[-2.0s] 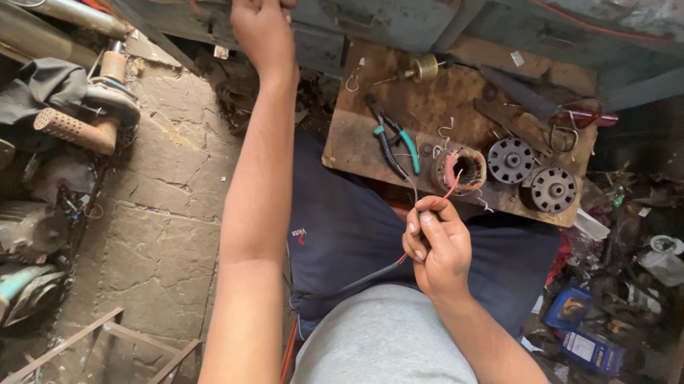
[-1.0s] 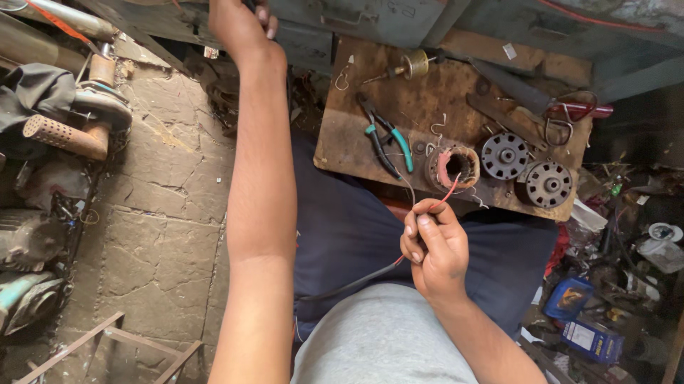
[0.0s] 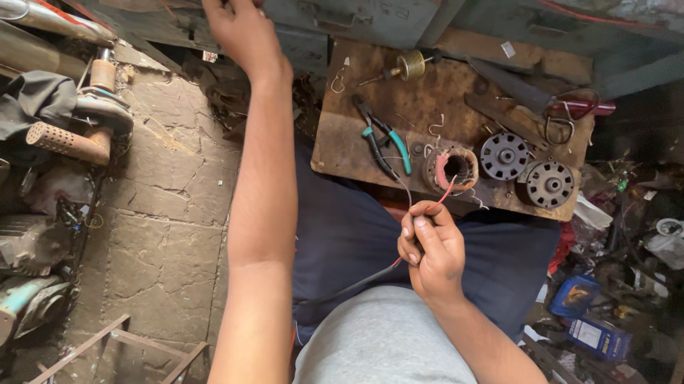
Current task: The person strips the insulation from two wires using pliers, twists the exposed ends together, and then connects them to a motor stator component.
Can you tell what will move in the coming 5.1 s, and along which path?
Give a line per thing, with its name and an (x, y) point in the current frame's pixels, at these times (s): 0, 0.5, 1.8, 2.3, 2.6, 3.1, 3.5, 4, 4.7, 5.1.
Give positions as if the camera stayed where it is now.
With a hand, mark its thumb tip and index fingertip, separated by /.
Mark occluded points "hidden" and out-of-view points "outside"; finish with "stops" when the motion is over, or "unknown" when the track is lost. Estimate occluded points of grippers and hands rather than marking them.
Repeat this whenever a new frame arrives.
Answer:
grey cable with red and black leads: (398, 262) (398, 260) (403, 266) (420, 281) (443, 244) (416, 272) (409, 279) (407, 278) (407, 264) (427, 248)
left hand: outside outside outside/(238, 6) (380, 237)/(377, 234) (425, 242)/(431, 235) (380, 225)/(387, 232) (378, 236)/(384, 244) (382, 239)/(387, 248) (392, 236)/(396, 240) (410, 208)/(414, 207)
right hand: (420, 220)/(413, 212) (421, 219)/(416, 211) (428, 226)/(422, 220) (449, 246)/(447, 237) (446, 247)/(455, 232) (451, 241)/(454, 231) (438, 241)/(433, 233) (435, 240)/(428, 233) (434, 231)/(430, 224) (472, 231)/(475, 223)

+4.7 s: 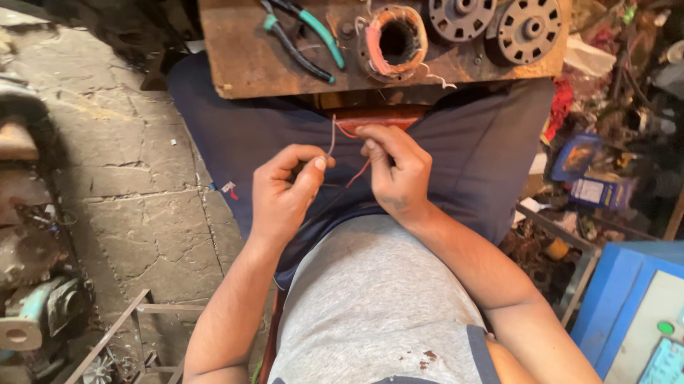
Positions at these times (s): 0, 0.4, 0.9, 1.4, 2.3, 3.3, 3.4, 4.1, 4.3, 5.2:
grey cable with red and black leads: (346, 188) (363, 162) (445, 129) (411, 126) (396, 131) (408, 121) (408, 120) (407, 117) (407, 117) (405, 123)
left hand: (319, 160)/(326, 163) (327, 118)/(334, 115) (351, 130)/(358, 127) (312, 106)/(314, 98) (301, 96)/(302, 87) (317, 82)/(321, 74) (316, 80)/(320, 73) stops
right hand: (369, 138)/(362, 131) (418, 124)/(418, 113) (547, 91)/(555, 87) (492, 92)/(492, 81) (481, 107)/(483, 95) (494, 91)/(493, 77) stops

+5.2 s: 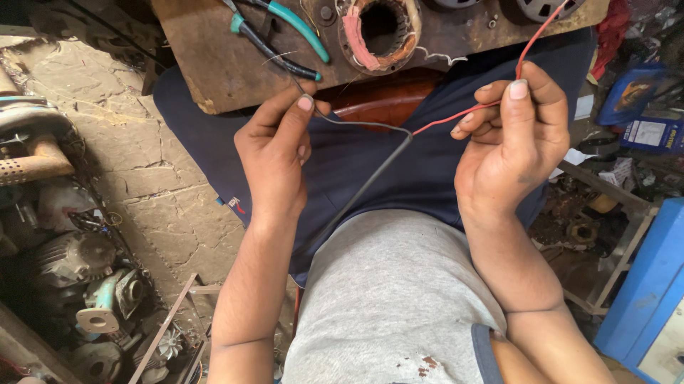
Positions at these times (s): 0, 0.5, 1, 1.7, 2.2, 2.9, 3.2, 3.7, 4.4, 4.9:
grey cable with red and black leads: (411, 134) (407, 135) (407, 135) (402, 180) (392, 198) (377, 160) (419, 130) (462, 189) (455, 196) (445, 189)
left hand: (306, 100)/(310, 84) (303, 101)/(307, 85) (303, 102)/(307, 86) (322, 140)/(328, 122) (338, 156)/(348, 143) (370, 133)/(367, 124) (409, 107)/(407, 97) outside outside (321, 117)/(327, 98)

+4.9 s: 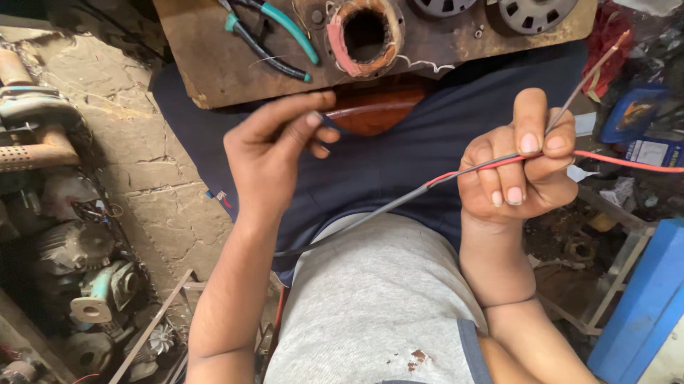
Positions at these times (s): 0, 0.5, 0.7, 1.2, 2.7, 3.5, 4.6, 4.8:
grey cable with red and black leads: (426, 186) (423, 184) (421, 186) (418, 174) (405, 179) (345, 218) (325, 197) (308, 188)
left hand: (312, 113)/(318, 95) (337, 172)/(343, 172) (337, 182)/(338, 184) (309, 158)/(298, 173) (304, 113)/(303, 108) (327, 191)/(340, 174) (260, 156)/(259, 147) (251, 131)/(247, 120)
right hand: (556, 160)/(556, 157) (558, 153)/(548, 148) (558, 152)/(548, 144) (542, 134)/(524, 134) (512, 136)/(491, 137) (374, 194)/(365, 197) (384, 153)/(387, 142) (360, 143)/(360, 137)

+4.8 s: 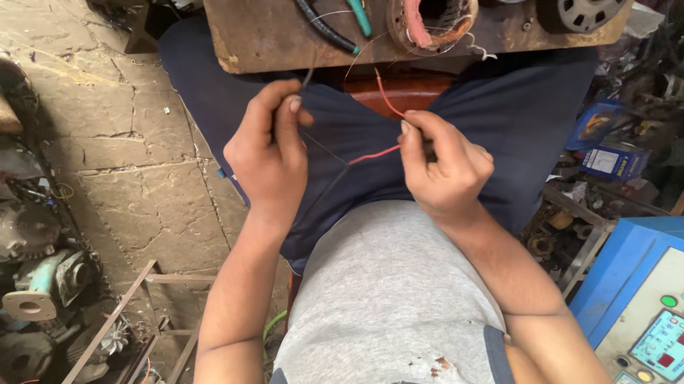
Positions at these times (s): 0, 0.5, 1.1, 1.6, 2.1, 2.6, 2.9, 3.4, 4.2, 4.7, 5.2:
grey cable with red and black leads: (349, 164) (335, 150) (335, 150) (336, 151) (337, 153) (336, 156) (333, 156) (330, 166) (307, 169) (349, 123) (334, 110)
left hand: (291, 97)/(289, 83) (292, 72)/(290, 62) (295, 71)/(292, 63) (306, 72)/(302, 61) (312, 76)/(306, 64) (312, 76)/(306, 64) (311, 75)/(307, 65) (299, 85)/(294, 72) (234, 67)/(232, 51) (295, 15)/(297, 10) outside
right hand: (408, 120)/(413, 114) (389, 102)/(391, 96) (385, 102)/(389, 98) (386, 104)/(388, 99) (385, 106)/(386, 102) (382, 108)/(384, 104) (381, 108)/(383, 103) (391, 131)/(396, 130) (375, 176)/(382, 179) (415, 125)/(415, 119) (394, 126)/(390, 123)

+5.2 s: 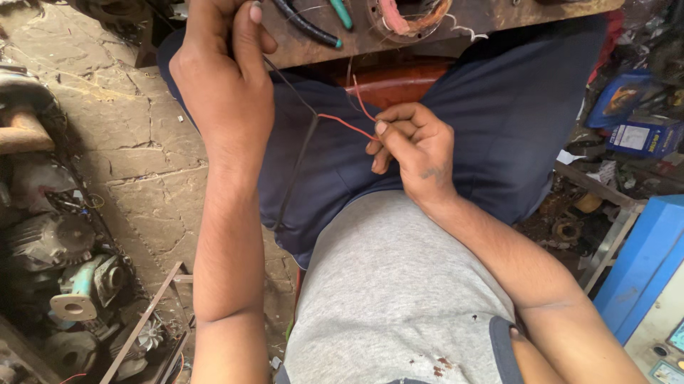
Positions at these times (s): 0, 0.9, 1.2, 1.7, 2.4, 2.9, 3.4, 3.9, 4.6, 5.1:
grey cable with red and black leads: (317, 115) (311, 112) (313, 111) (312, 110) (423, 174) (421, 208) (394, 163) (416, 144) (411, 138) (411, 142)
copper-wound motor stator: (411, 11) (411, 11) (411, 11) (411, 11) (411, 11) (411, 11) (411, 11) (411, 11) (381, 8) (388, 40)
left hand: (245, 7)/(251, 6) outside outside outside (434, 193)/(431, 177) (497, 205)/(494, 199) (485, 130)/(488, 112) (371, 79)/(333, 22) (405, 47)/outside (375, 83)/outside
right hand: (383, 125)/(379, 121) (372, 129)/(368, 125) (376, 129)/(371, 125) (384, 128)/(387, 122) (518, 162)/(531, 150) (559, 229)/(546, 210) (535, 153)/(526, 138) (522, 121)/(521, 117) (522, 115)/(518, 113) (526, 120)/(525, 114)

